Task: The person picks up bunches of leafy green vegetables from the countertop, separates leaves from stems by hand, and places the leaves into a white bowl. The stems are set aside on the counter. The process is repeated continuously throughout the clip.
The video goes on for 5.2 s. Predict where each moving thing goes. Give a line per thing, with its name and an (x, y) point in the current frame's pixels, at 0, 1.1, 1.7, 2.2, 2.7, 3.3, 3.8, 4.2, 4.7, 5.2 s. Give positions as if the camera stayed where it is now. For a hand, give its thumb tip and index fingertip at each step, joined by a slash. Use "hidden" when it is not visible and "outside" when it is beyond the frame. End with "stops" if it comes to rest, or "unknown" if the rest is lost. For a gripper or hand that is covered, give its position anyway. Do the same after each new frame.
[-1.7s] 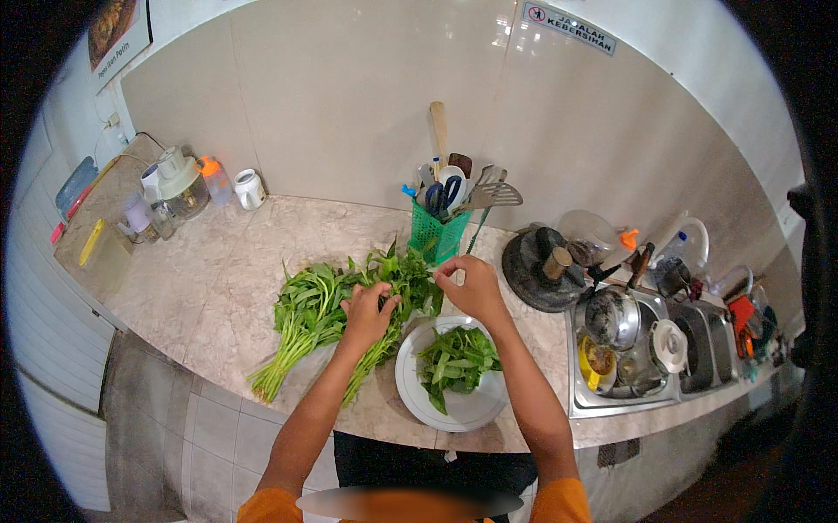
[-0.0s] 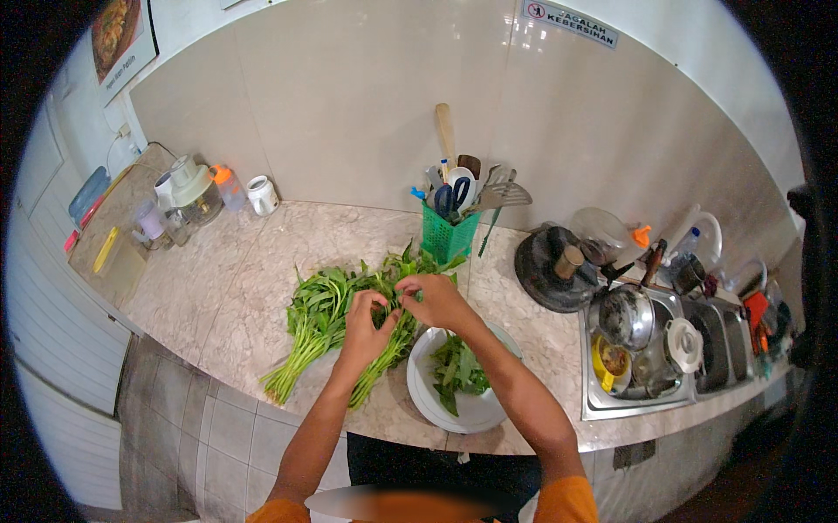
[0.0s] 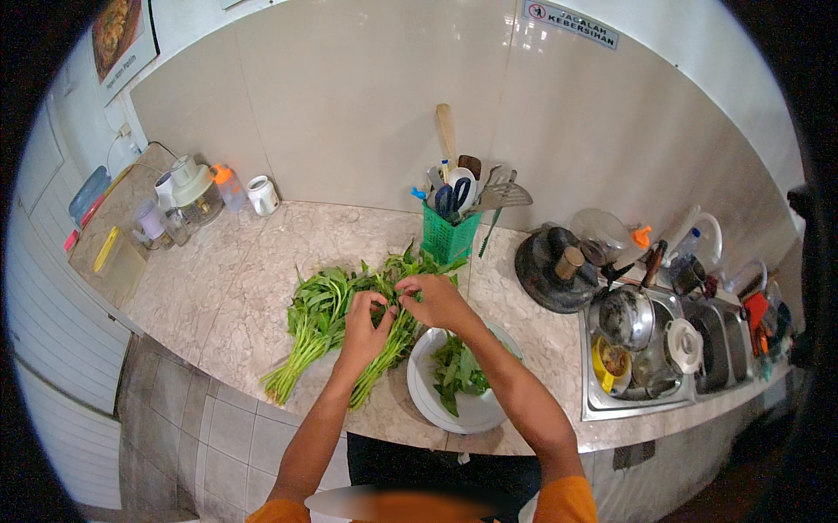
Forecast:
green leafy sprig: hidden (421, 279) hidden hidden hidden (437, 288) (465, 356) (464, 354) (461, 359) hidden
left hand: (393, 312)/(383, 301) (394, 314)/(388, 305) (399, 321)/(394, 315) (401, 321)/(399, 315) (397, 320)/(393, 316) (399, 323)/(397, 318) (399, 319)/(396, 314) (396, 317)/(392, 314) (405, 325)/(405, 318) (408, 331)/(404, 321)
right hand: (402, 300)/(400, 290) (404, 308)/(409, 303) (404, 317)/(401, 308) (409, 315)/(408, 306) (404, 318)/(407, 311) (421, 282)/(423, 276) (476, 329)/(472, 331) (481, 341)/(475, 331) (432, 299)/(426, 291) (424, 279)/(425, 258)

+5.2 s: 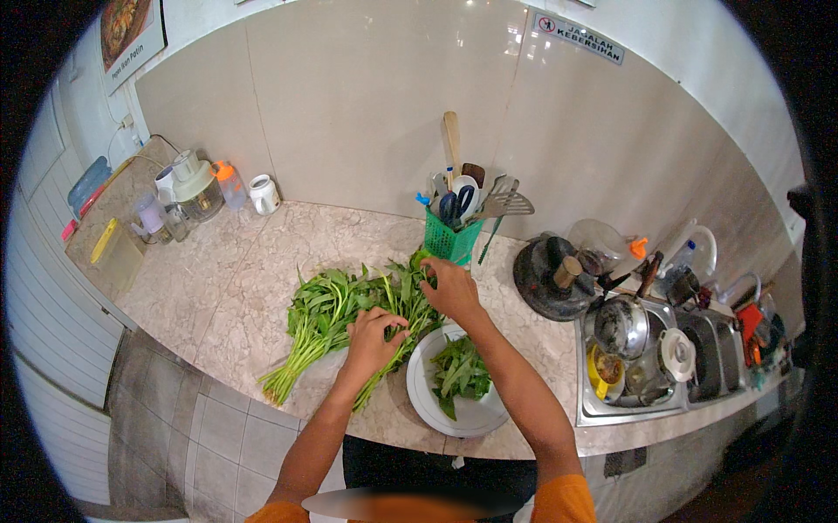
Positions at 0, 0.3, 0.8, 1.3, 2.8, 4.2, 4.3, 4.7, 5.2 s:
green leafy sprig: (426, 267) (426, 268) (428, 273) (432, 276) (426, 276) (494, 359) (495, 360) (496, 366) (486, 370)
left hand: (407, 335)/(403, 325) (408, 329)/(405, 320) (411, 309)/(409, 293) (420, 299)/(415, 285) (411, 294)/(409, 286) (410, 319)/(407, 309) (411, 324)/(407, 313) (406, 337)/(398, 324) (396, 331)/(387, 319)
right hand: (424, 284)/(425, 263) (420, 279)/(432, 255) (418, 280)/(433, 275) (421, 280)/(430, 273) (409, 284)/(427, 275) (495, 371)/(489, 352) (498, 380)/(490, 353) (497, 404)/(485, 358) (479, 357)/(478, 337)

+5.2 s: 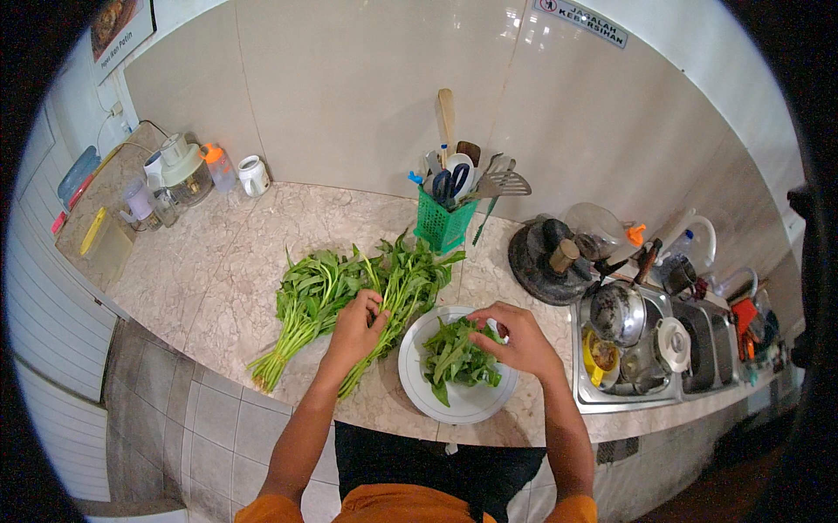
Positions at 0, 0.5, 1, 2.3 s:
left hand: (387, 314)/(378, 302) (392, 337)/(373, 312) (375, 327)/(363, 310) (389, 319)/(382, 299)
right hand: (473, 341)/(472, 321) (437, 309)/(438, 297) (431, 297)/(430, 271) (404, 332)/(403, 316)

